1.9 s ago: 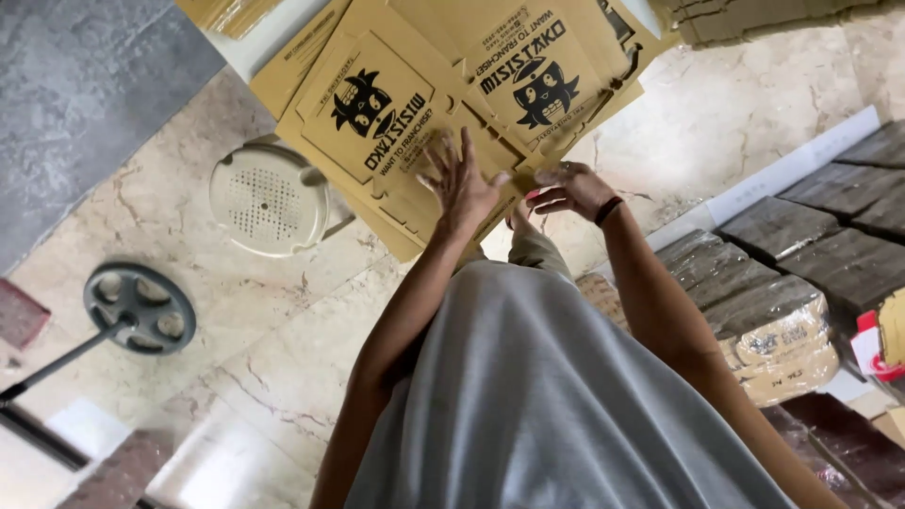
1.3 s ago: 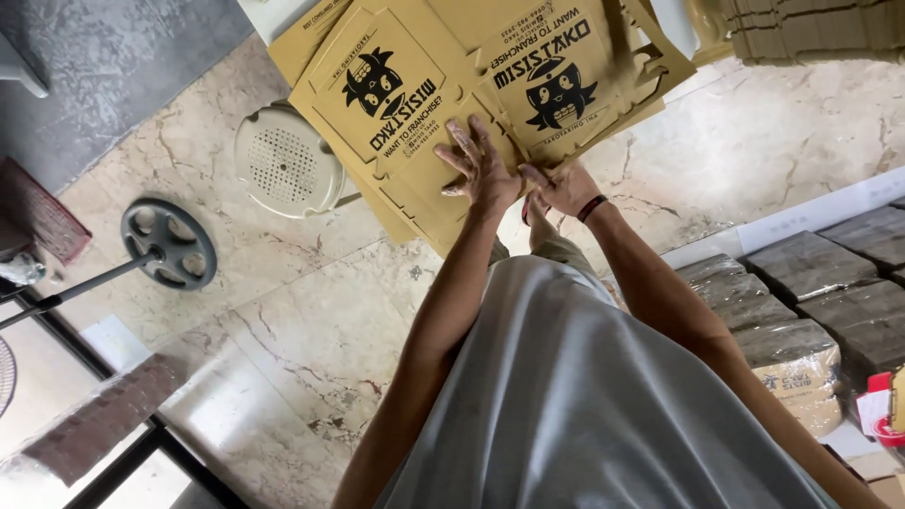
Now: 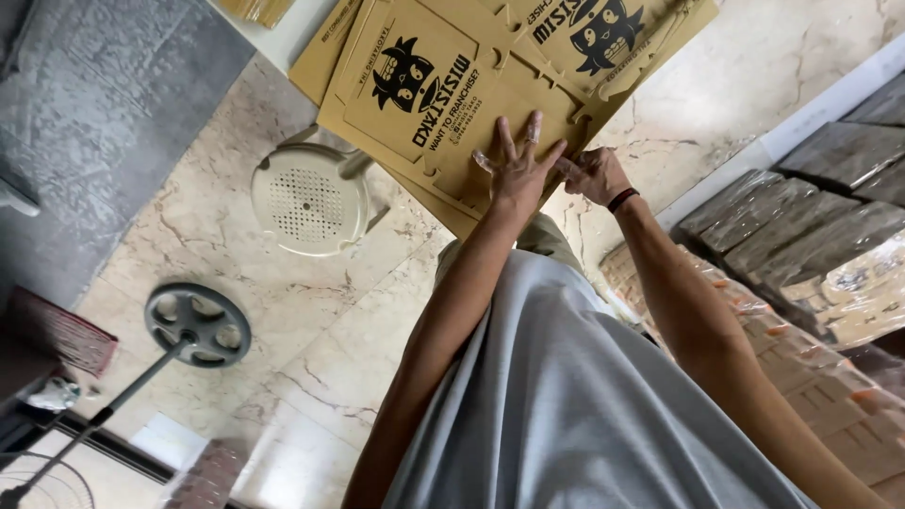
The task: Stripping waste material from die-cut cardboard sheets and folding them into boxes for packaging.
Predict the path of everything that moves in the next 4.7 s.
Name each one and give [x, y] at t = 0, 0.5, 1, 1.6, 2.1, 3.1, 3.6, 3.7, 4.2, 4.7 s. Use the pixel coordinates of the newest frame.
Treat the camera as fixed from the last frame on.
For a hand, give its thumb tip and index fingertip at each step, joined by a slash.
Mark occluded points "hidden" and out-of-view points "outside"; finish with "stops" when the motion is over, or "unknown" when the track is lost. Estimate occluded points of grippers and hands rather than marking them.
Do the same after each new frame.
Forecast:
die-cut cardboard sheets with outer waste frame: [512, 64] [522, 56] [519, 58] [510, 69] [510, 57] [514, 52] [509, 46] [509, 43] [497, 55] [509, 40]
left hand: [531, 171]/[565, 141] [528, 168]/[567, 138] [514, 181]/[562, 141] [519, 192]/[558, 168] [506, 196]/[551, 153] [519, 204]/[554, 163] [512, 201]/[554, 165] [509, 200]/[554, 166] [514, 187]/[557, 166] [512, 200]/[546, 157]
right hand: [561, 169]/[574, 180] [563, 155]/[572, 174] [552, 184]/[552, 193] [520, 210]/[527, 231] [503, 229]/[529, 202] [524, 205]/[535, 204] [519, 205]/[521, 217] [520, 203]/[538, 198] [497, 229]/[501, 242] [516, 212]/[518, 214]

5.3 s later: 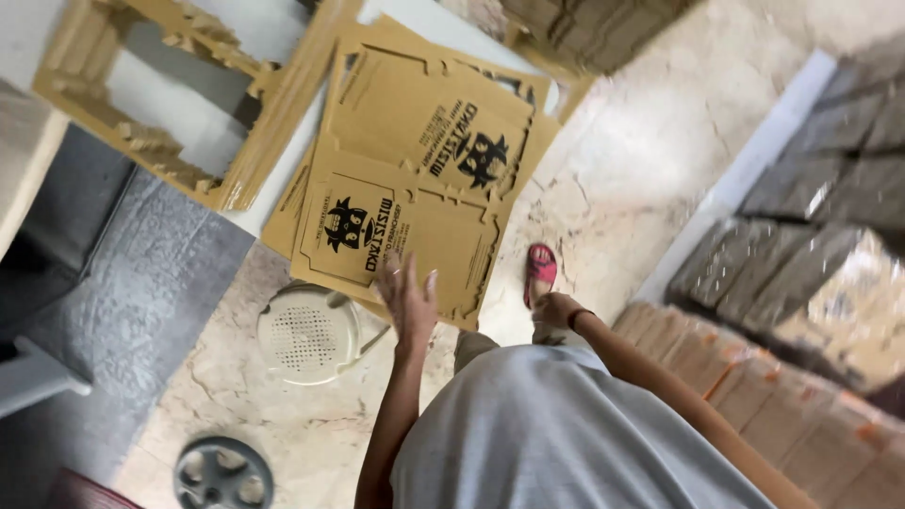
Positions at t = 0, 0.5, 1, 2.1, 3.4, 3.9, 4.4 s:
die-cut cardboard sheets with outer waste frame: [421, 177] [416, 177] [401, 166] [409, 164] [405, 173] [425, 173] [411, 172]
left hand: [432, 269]/[410, 248] [404, 280]/[355, 286] [392, 281]/[356, 277] [413, 269]/[374, 290] [399, 280]/[379, 289] [416, 288]/[378, 294] [416, 270]/[407, 292]
right hand: [522, 322]/[526, 309] [565, 164]/[569, 138] [468, 72]/[451, 35] [432, 155]/[422, 131] [446, 141]/[450, 127] [520, 75]/[521, 52] [526, 72]/[534, 55]

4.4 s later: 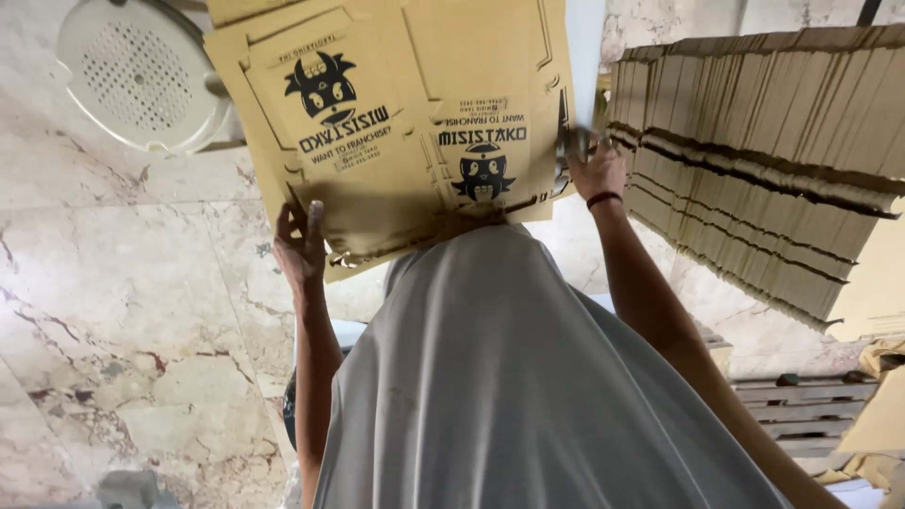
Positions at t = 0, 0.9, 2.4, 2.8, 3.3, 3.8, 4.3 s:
die-cut cardboard sheets with outer waste frame: [413, 113] [422, 113] [415, 105] [442, 86] [441, 85] [433, 98] [431, 103]
printed cardboard box blanks: hidden hidden [342, 130] [335, 156] stops
left hand: [326, 202]/[297, 201] [325, 205]/[284, 204] [285, 178]/[287, 151] [321, 159]/[323, 130] [315, 162]/[320, 123] [236, 145]/[226, 71] [296, 150]/[302, 129]
right hand: [569, 156]/[586, 150] [560, 120]/[585, 103] [575, 114]/[556, 92] [601, 97]/[588, 64] [606, 103]/[587, 68] [682, 80]/[674, 32] [583, 120]/[565, 91]

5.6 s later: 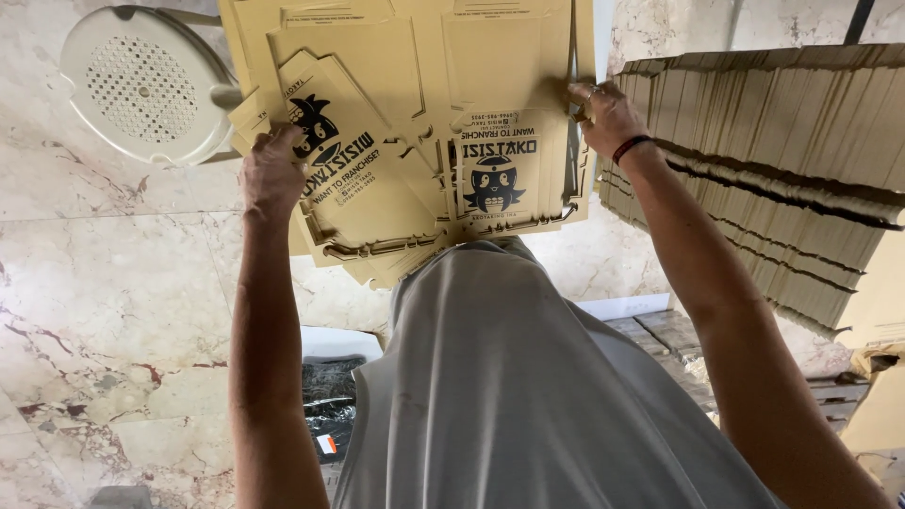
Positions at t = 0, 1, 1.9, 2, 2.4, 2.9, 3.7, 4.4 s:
die-cut cardboard sheets with outer waste frame: [431, 113] [429, 112] [442, 130] [442, 129] [441, 128] [443, 132] [431, 129] [447, 131]
left hand: [290, 164]/[304, 133] [283, 167]/[300, 132] [283, 176]/[295, 134] [282, 177]/[292, 133] [279, 169]/[287, 126] [274, 174]/[300, 138] [262, 174]/[284, 145] [229, 174]/[243, 119]
right hand: [583, 122]/[571, 85] [606, 161]/[598, 97] [584, 133]/[572, 97] [584, 132]/[572, 97] [584, 133]/[572, 97] [582, 129]/[571, 98] [586, 132]/[571, 97] [633, 112]/[624, 72]

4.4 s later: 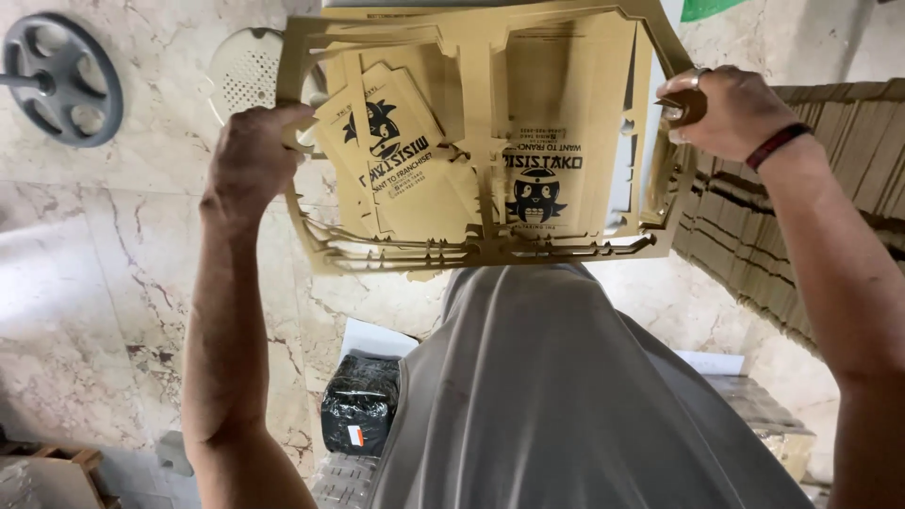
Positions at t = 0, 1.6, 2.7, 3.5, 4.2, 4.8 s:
die-cut cardboard sheets with outer waste frame: [481, 134] [357, 90] [527, 136] [535, 125] [511, 134] [496, 110]
left hand: [296, 151]/[314, 109] [1, 173]/[24, 201] [401, 163]/[410, 134] [409, 145]/[410, 123] [375, 163]/[394, 134] [359, 154]/[362, 105]
right hand: [669, 134]/[664, 96] [805, 62]/[761, 68] [679, 147]/[657, 127] [680, 143]/[667, 112] [668, 148]/[651, 121] [695, 139]/[692, 92]

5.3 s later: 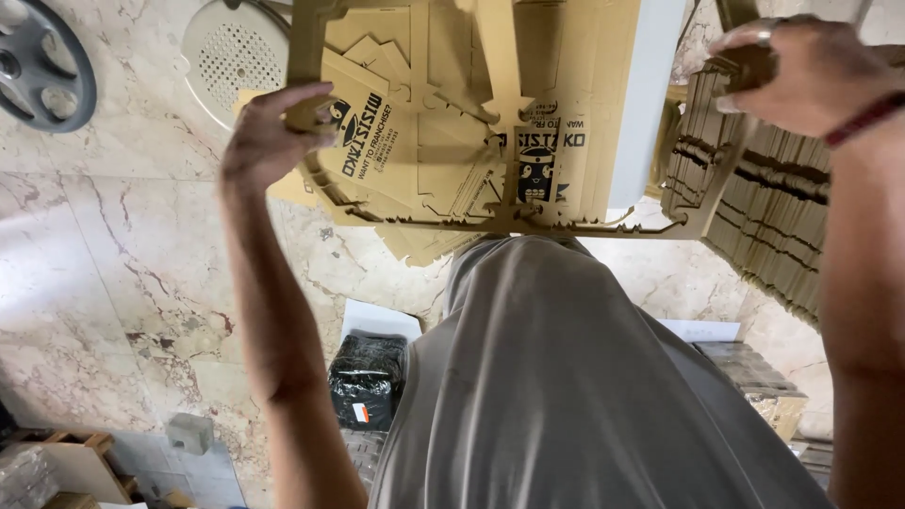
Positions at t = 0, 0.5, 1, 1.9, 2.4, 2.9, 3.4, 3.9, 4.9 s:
die-cut cardboard sheets with outer waste frame: [505, 85] [519, 103] [514, 104] [483, 132] [470, 101] [489, 88] outside outside outside
left hand: [339, 134]/[339, 87] [368, 144]/[395, 109] [363, 139]/[386, 105] [322, 173]/[338, 135] [288, 165]/[300, 120] [288, 154]/[296, 99] outside outside [468, 91]/[455, 28]
right hand: [715, 106]/[714, 53] [678, 133]/[663, 94] [687, 126]/[674, 88] [678, 133]/[665, 97] [679, 108]/[665, 57] [765, 30]/outside outside outside [666, 179]/[664, 183]

